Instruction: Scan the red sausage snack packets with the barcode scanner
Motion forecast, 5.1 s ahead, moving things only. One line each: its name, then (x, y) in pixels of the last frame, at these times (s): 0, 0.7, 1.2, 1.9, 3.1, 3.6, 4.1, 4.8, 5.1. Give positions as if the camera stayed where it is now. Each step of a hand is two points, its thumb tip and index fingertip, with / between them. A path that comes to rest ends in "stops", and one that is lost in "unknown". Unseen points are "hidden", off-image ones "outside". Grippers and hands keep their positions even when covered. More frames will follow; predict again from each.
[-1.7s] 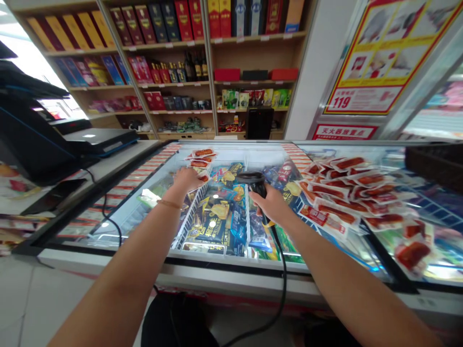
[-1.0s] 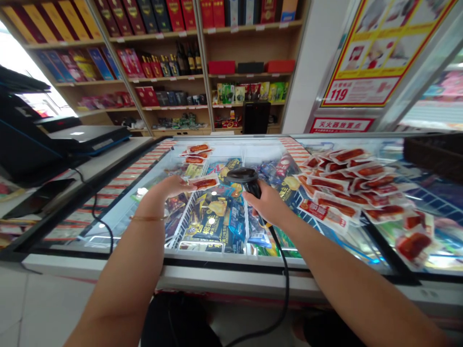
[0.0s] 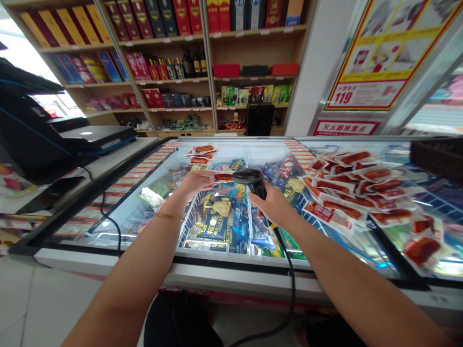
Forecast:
black handheld barcode scanner: (252, 181) (247, 181) (246, 182) (293, 169) (279, 172) (278, 172) (272, 173) stops
red sausage snack packet: (223, 176) (218, 160) (219, 158) (261, 169) (347, 190) stops
left hand: (217, 182)/(215, 175) (213, 172)/(209, 160) (213, 171)/(209, 159) (256, 181)/(252, 168) (203, 144)/(195, 136) unknown
right hand: (248, 194)/(254, 195) (244, 196)/(249, 197) (243, 199)/(248, 200) (287, 181)/(292, 183) (272, 174)/(276, 179) (272, 182)/(277, 186) (266, 184)/(271, 186) stops

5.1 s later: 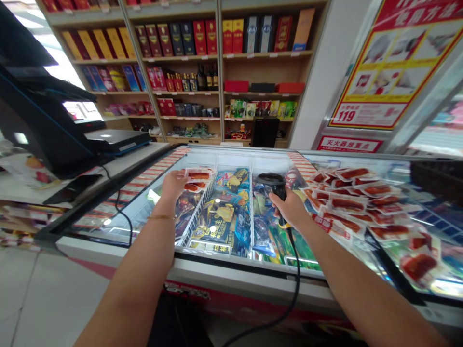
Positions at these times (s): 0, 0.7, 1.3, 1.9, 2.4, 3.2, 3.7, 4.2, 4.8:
black handheld barcode scanner: (275, 185) (265, 187) (258, 192) (282, 180) (404, 184) (288, 172) (276, 187) (273, 186) (266, 187)
red sausage snack packet: (198, 175) (231, 165) (234, 171) (245, 172) (346, 173) (352, 188) stops
red sausage snack packet: hidden (185, 176) (185, 176) (185, 176) (185, 176) (185, 176) (187, 176) (208, 165) (232, 180)
left hand: (195, 178)/(188, 178) (226, 173)/(221, 177) (228, 175)/(221, 178) (238, 180)/(234, 179) (331, 178)/(327, 176) (224, 170)/(220, 165) (194, 179)/(182, 178) (210, 173)/(198, 168) (230, 189)/(228, 177)
right hand: (269, 194)/(275, 196) (262, 201)/(266, 201) (257, 206)/(258, 204) (279, 192)/(282, 193) (386, 191)/(387, 194) (281, 180)/(284, 183) (269, 195)/(273, 196) (267, 195)/(270, 196) (262, 199)/(266, 200)

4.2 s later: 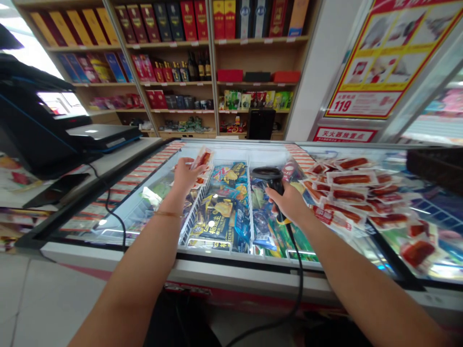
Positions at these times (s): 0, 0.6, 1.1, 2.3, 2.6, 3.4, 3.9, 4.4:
black handheld barcode scanner: (272, 179) (266, 181) (259, 183) (291, 169) (394, 169) (332, 163) (275, 175) (273, 177)
red sausage snack packet: (203, 160) (229, 174) (229, 169) (243, 169) (318, 163) (333, 176) (342, 184) (342, 184)
red sausage snack packet: hidden (191, 177) (191, 177) (191, 177) (191, 177) (191, 177) (193, 176) (210, 175)
left hand: (206, 168)/(193, 163) (228, 184)/(225, 172) (225, 184)/(223, 166) (240, 183)/(238, 167) (309, 179)/(310, 161) (249, 168)/(248, 160) (207, 185)/(188, 174) (211, 185)/(208, 161)
right hand: (266, 189)/(270, 190) (262, 193)/(265, 195) (256, 198)/(260, 199) (284, 180)/(288, 182) (375, 177)/(381, 181) (320, 171)/(323, 174) (267, 183)/(272, 185) (267, 187)/(272, 188)

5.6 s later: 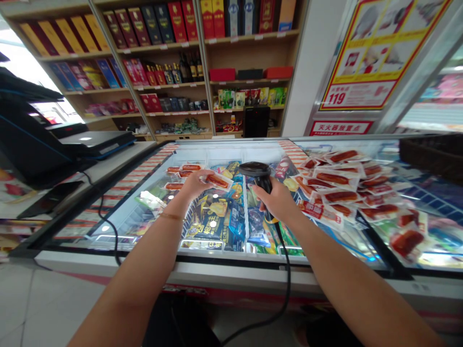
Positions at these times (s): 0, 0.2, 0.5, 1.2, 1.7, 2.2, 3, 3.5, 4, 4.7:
black handheld barcode scanner: (259, 174) (260, 174) (257, 175) (244, 183) (244, 183) (290, 162) (446, 164) (313, 158) (265, 175) (260, 179)
red sausage snack packet: (217, 180) (220, 178) (219, 171) (213, 160) (213, 161) (249, 164) (369, 159) hidden hidden hidden
red sausage snack packet: (174, 186) (174, 186) (174, 186) (174, 186) (174, 186) (174, 186) (174, 186) (174, 186) (193, 185) (220, 184)
left hand: (213, 185)/(214, 175) (215, 184)/(214, 171) (214, 179)/(212, 166) (208, 171)/(203, 155) (208, 171)/(204, 156) (241, 174)/(238, 159) (355, 166)/(353, 158) (235, 168)/(229, 159) unknown
right hand: (253, 187)/(259, 188) (254, 187)/(259, 188) (252, 188)/(257, 188) (241, 199)/(245, 199) (240, 200)/(245, 200) (283, 174)/(287, 176) (418, 170)/(426, 177) (301, 166)/(307, 169) (258, 183)/(263, 185) (255, 187)/(259, 188)

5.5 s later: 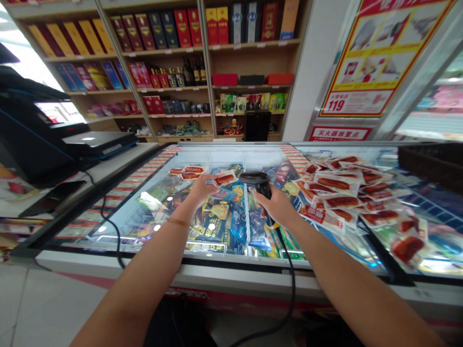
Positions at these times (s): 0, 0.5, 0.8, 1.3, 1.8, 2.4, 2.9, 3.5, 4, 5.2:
black handheld barcode scanner: (259, 183) (258, 184) (252, 184) (248, 187) (271, 175) (426, 167) (355, 165) (292, 163) (267, 180) (254, 187)
red sausage snack packet: (224, 179) (224, 177) (221, 168) (221, 167) (232, 170) (348, 152) (357, 166) (359, 170) stops
red sausage snack packet: hidden hidden hidden hidden hidden hidden hidden hidden (195, 170) (225, 177)
left hand: (221, 190)/(217, 179) (220, 187)/(218, 175) (217, 182)/(216, 166) (216, 180)/(215, 165) (229, 181)/(227, 168) (327, 167)/(333, 151) (337, 167)/(334, 159) (211, 167)/(203, 161) (196, 172)/(190, 165) (223, 185)/(221, 172)
right hand: (254, 194)/(258, 195) (253, 194)/(257, 196) (248, 198)/(252, 198) (246, 202)/(251, 203) (267, 186)/(270, 187) (404, 173)/(409, 179) unknown

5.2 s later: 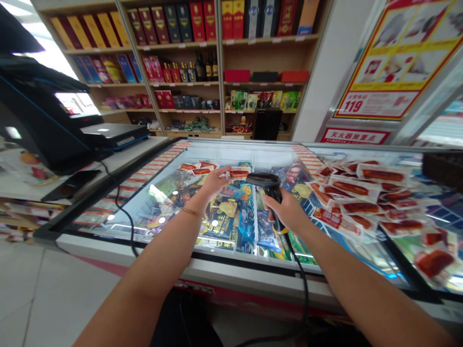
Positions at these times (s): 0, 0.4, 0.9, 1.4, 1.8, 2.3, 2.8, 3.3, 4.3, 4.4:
black handheld barcode scanner: (268, 186) (261, 186) (260, 185) (291, 174) (410, 175) (426, 191) (307, 174) (280, 184) (274, 189) (274, 190)
red sausage snack packet: (237, 173) (240, 166) (240, 166) (254, 171) (327, 176) (357, 184) (362, 198) stops
red sausage snack packet: (201, 172) (201, 172) (201, 172) (201, 172) (201, 172) (201, 172) (210, 169) (209, 173) (228, 185) (230, 185)
left hand: (234, 182)/(232, 169) (233, 177)/(231, 162) (234, 177)/(231, 161) (246, 181)/(241, 167) (305, 186)/(304, 168) (336, 195)/(340, 184) (221, 174)/(211, 161) (206, 172)/(205, 172) (219, 180)/(216, 176) (224, 179)/(220, 178)
right hand: (262, 196)/(267, 197) (256, 199)/(260, 200) (257, 199)/(259, 199) (286, 185)/(288, 187) (388, 183)/(392, 187) (403, 196)/(407, 200) (297, 180)/(302, 182) (273, 191)/(277, 193) (268, 199)/(273, 200) (268, 199)/(273, 200)

